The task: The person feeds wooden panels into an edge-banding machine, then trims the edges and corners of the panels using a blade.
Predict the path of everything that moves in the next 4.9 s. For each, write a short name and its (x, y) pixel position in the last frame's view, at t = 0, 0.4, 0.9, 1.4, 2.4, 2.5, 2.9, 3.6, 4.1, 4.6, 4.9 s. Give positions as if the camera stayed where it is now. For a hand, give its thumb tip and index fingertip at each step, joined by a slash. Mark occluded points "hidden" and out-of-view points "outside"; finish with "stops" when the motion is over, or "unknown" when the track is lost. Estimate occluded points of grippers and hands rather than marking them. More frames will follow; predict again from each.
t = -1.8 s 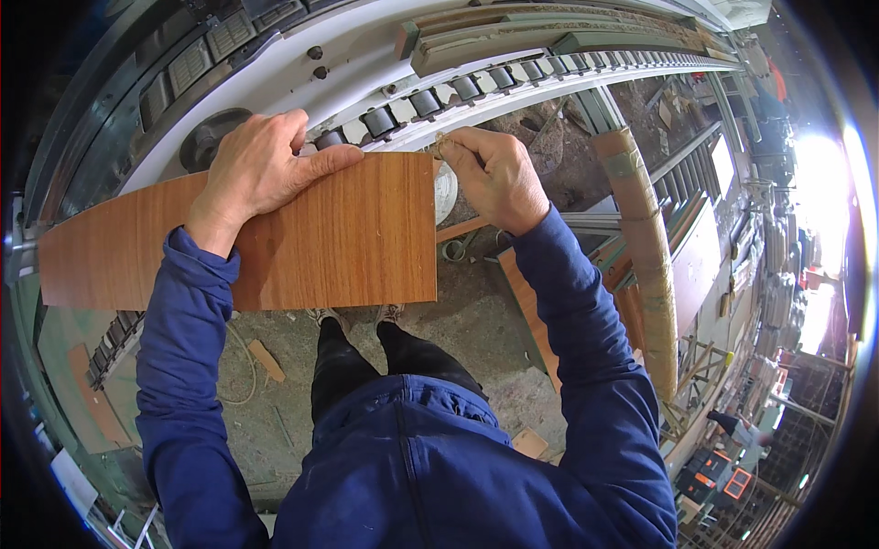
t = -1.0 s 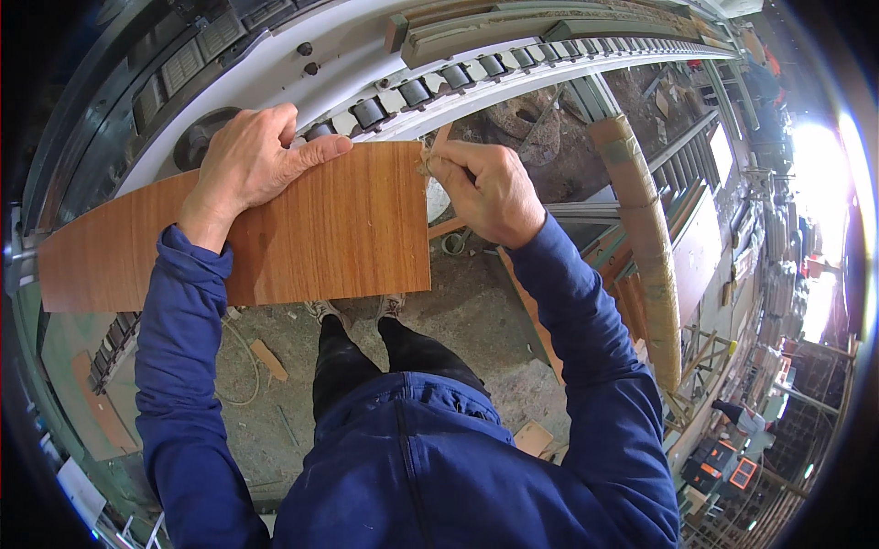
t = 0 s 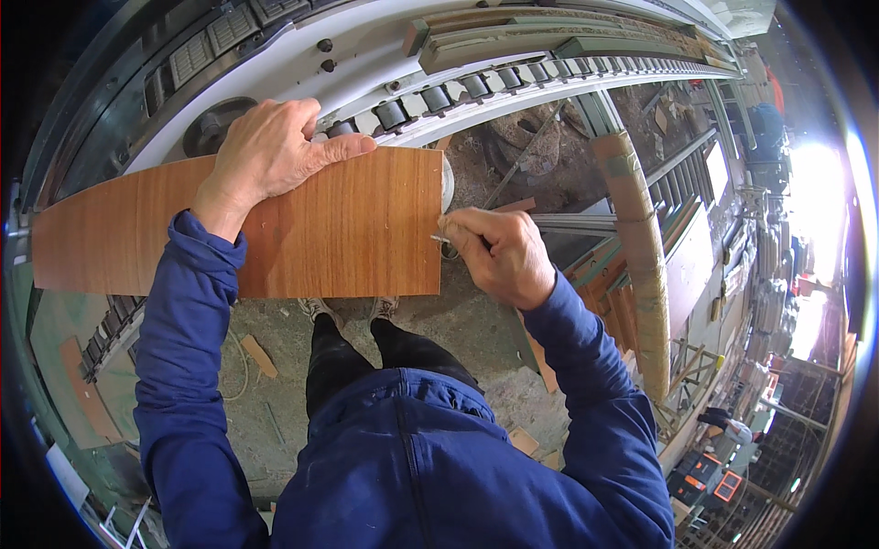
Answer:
long wood-grain panel: (250, 226) (253, 222) (251, 221) (253, 224) (151, 240) (158, 235) (182, 236) (201, 234) (200, 233) (205, 232) (208, 230)
flat metal trimming blade: (445, 239) (446, 247) (481, 172) (446, 183) (415, 235) (404, 228) (413, 173) (386, 201) (404, 180) (377, 192) (378, 205)
left hand: (369, 151)/(287, 143) (367, 149)/(289, 143) (366, 150)/(288, 145) (369, 152)/(290, 147) (348, 135)/(318, 132) (359, 139)/(333, 135) (372, 144)/(335, 125) (361, 156)/(315, 146) (361, 144)/(302, 160) (356, 162)/(306, 151) (357, 161)/(304, 160)
right hand: (455, 226)/(452, 223) (456, 243)/(453, 241) (487, 189)/(485, 180) (457, 187)/(456, 180) (398, 256)/(396, 252) (406, 242)/(396, 234) (429, 180)/(417, 184) (400, 210)/(412, 208) (434, 186)/(429, 190) (397, 199)/(405, 204) (402, 208)/(404, 214)

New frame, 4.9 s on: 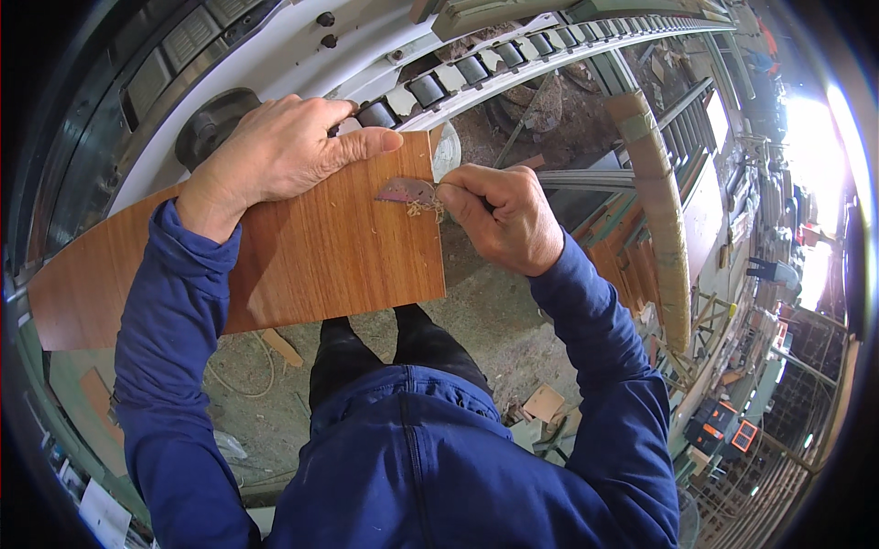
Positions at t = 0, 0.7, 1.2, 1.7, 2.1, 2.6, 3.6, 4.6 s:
flat metal trimming blade: (419, 192) (477, 380) (438, 173) (416, 184) (416, 178) (416, 203) (423, 284) (487, 177)
left hand: (395, 147)/(323, 150) (391, 143)/(319, 149) (387, 124)/(323, 150) (385, 121)/(322, 151) (380, 118)/(323, 150) (391, 144)/(321, 145) stops
right hand: (447, 193)/(449, 199) (501, 370)/(496, 351) (473, 182)/(465, 183) (450, 176)/(448, 180) (453, 177)/(449, 181) (450, 206)/(445, 207) (454, 279)/(453, 275) (505, 201)/(489, 192)

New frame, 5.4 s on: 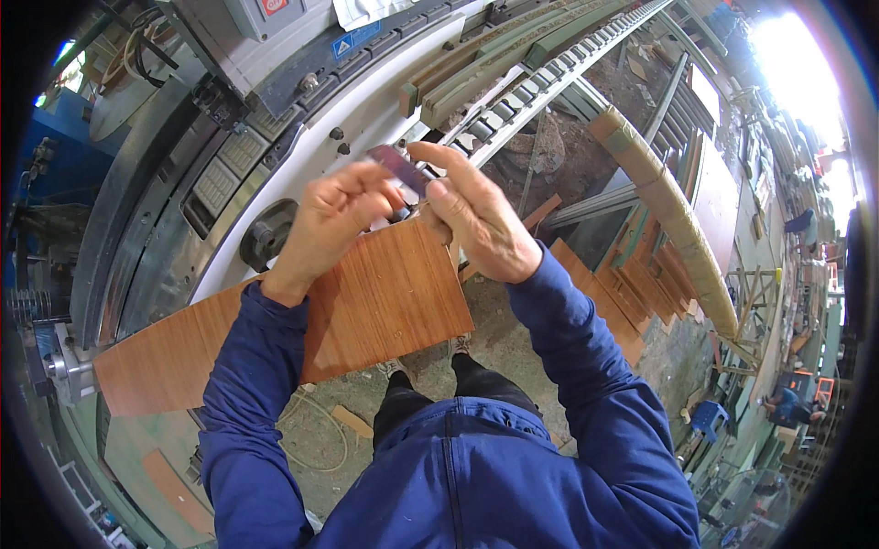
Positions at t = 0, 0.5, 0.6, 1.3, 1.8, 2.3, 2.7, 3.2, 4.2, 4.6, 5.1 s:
long wood-grain panel: (268, 329) (268, 329) (268, 329) (276, 327) (284, 327) (281, 326) (282, 330) (283, 328) (235, 343) (254, 332) (260, 326)
flat metal trimming blade: (407, 172) (424, 165) (426, 156) (449, 173) (430, 218) (424, 218) (419, 219) (464, 378) (470, 196) (420, 205) (413, 219)
left hand: (388, 201)/(397, 187) (296, 141)/(335, 148) (331, 157)/(369, 166) (399, 217)/(383, 195) (406, 222)/(388, 204) (395, 222)/(377, 193) (385, 193)/(367, 209) (387, 200)/(377, 200) (365, 195)/(344, 209) (340, 206)/(321, 239) (328, 206)/(310, 239)
right hand: (428, 186)/(414, 159) (400, 197)/(419, 167) (401, 191)/(424, 160) (445, 201)/(450, 200) (450, 227)/(437, 215) (498, 350)/(478, 344) (451, 223)/(436, 212) (497, 364)/(477, 350) (461, 202)/(454, 194) (453, 211)/(432, 197) (454, 218)/(425, 208)

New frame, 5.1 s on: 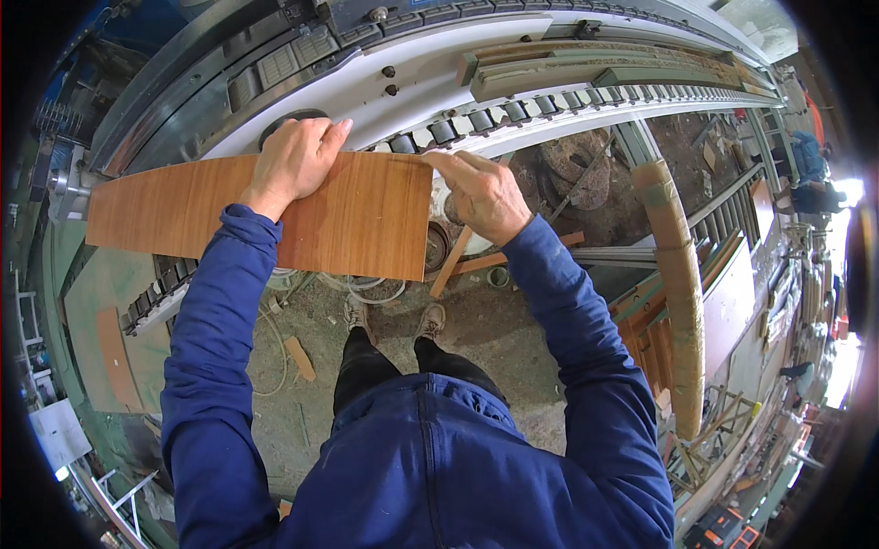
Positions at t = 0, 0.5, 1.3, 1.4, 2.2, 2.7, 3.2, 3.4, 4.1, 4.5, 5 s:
long wood-grain panel: (244, 209) (248, 212) (227, 213) (228, 211) (216, 210) (205, 198) (208, 195) (207, 194) (197, 195) (203, 191) (247, 177)
flat metal trimming blade: (416, 162) (425, 239) (449, 263) (445, 262) (492, 269) (431, 250) (427, 242) (430, 235) (434, 233) (477, 212) hidden
left hand: (347, 122)/(321, 148) (347, 123)/(319, 149) (348, 126)/(326, 146) (347, 127)/(326, 147) (317, 224)/(341, 186) (291, 208)/(322, 184) (289, 211)/(326, 172) (297, 212)/(326, 172) (295, 213)/(334, 176) (326, 224)/(348, 187) (255, 229)/(240, 183)
right hand: (456, 178)/(431, 155) (463, 256)/(426, 228) (413, 287)/(437, 242) (413, 289)/(436, 247) (485, 282)/(492, 249) (419, 259)/(449, 211) (418, 253)/(438, 209) (421, 249)/(437, 210) (434, 250)/(437, 212) (481, 231)/(485, 210) (502, 223)/(491, 229)

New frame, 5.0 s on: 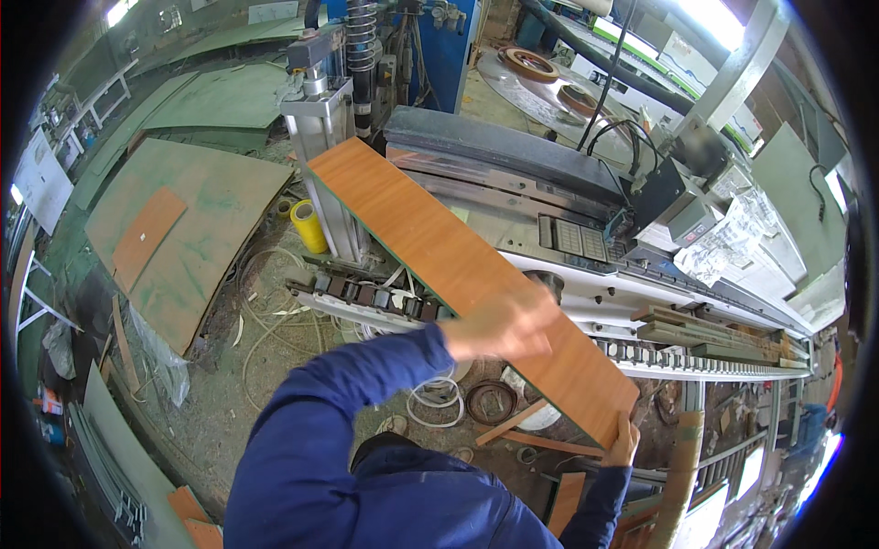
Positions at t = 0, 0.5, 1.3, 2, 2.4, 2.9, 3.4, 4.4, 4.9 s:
long wood-grain panel: (470, 274) (493, 341) (537, 396) (517, 393) (545, 372) (505, 381) (506, 375) (481, 341) (477, 338)
left hand: (533, 341)/(543, 305) (392, 189)/(375, 187) (534, 235)/(522, 204) (509, 392)/(557, 357) (541, 421)/(564, 417) (519, 365)/(529, 349) (571, 381)/(564, 359) (576, 338)/(556, 321) (566, 354)/(541, 331)
right hand: (627, 414)/(612, 415) (627, 513)/(610, 524) outside outside outside (606, 540)/(598, 533) (592, 448)/(567, 456) (590, 400)/(572, 420) (598, 405)/(612, 385)

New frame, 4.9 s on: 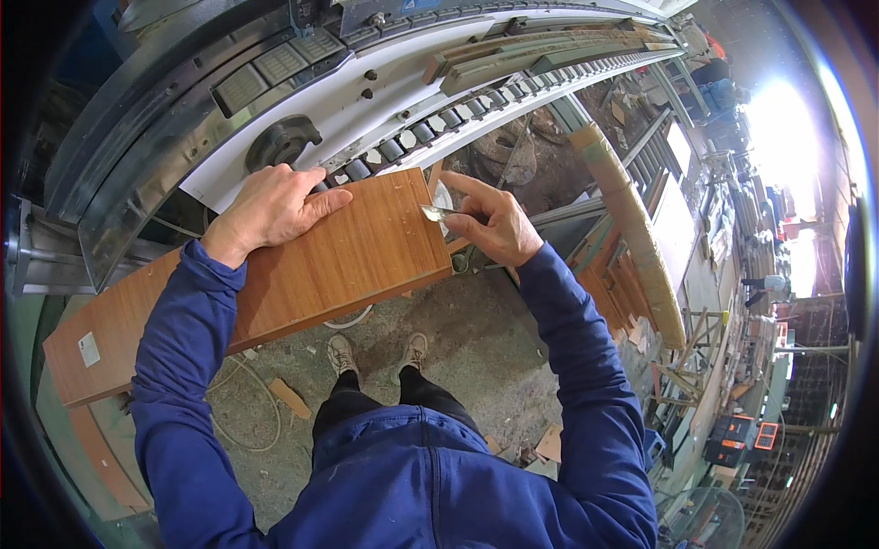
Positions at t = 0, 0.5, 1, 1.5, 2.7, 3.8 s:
long wood-grain panel: (244, 281) (247, 262) (254, 258) (258, 255) (262, 255) (266, 256)
flat metal trimming blade: (441, 214) (420, 204) (413, 196) (417, 185) (418, 145) (417, 197)
left hand: (349, 198)/(310, 194) (341, 186)/(296, 193) (339, 188)/(295, 196) (341, 188)/(297, 195) (339, 186)/(298, 191) (338, 182)/(291, 195)
right hand: (447, 219)/(448, 177) (426, 212)/(415, 164) (422, 201)/(412, 169) (426, 198)/(413, 171) (428, 168)/(419, 157) (433, 193)/(432, 191)

